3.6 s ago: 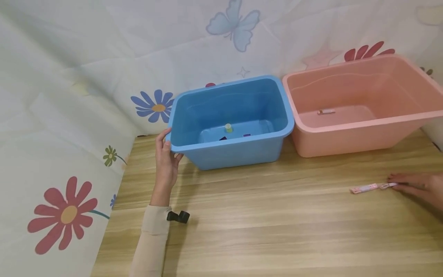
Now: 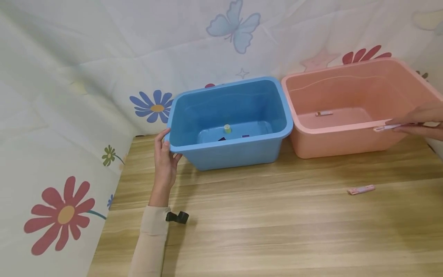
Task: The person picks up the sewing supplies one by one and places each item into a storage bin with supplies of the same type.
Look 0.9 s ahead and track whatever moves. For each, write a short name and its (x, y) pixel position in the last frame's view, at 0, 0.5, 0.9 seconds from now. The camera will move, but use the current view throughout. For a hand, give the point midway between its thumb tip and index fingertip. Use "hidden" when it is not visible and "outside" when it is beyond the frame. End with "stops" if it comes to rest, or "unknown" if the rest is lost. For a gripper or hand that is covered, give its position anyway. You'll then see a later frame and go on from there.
pink and white thread snips: (389, 127) (384, 115) (380, 104)

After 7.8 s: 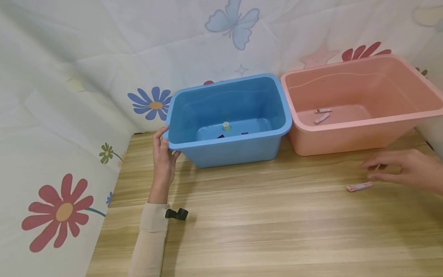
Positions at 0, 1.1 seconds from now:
right hand: (359, 173) (357, 186)

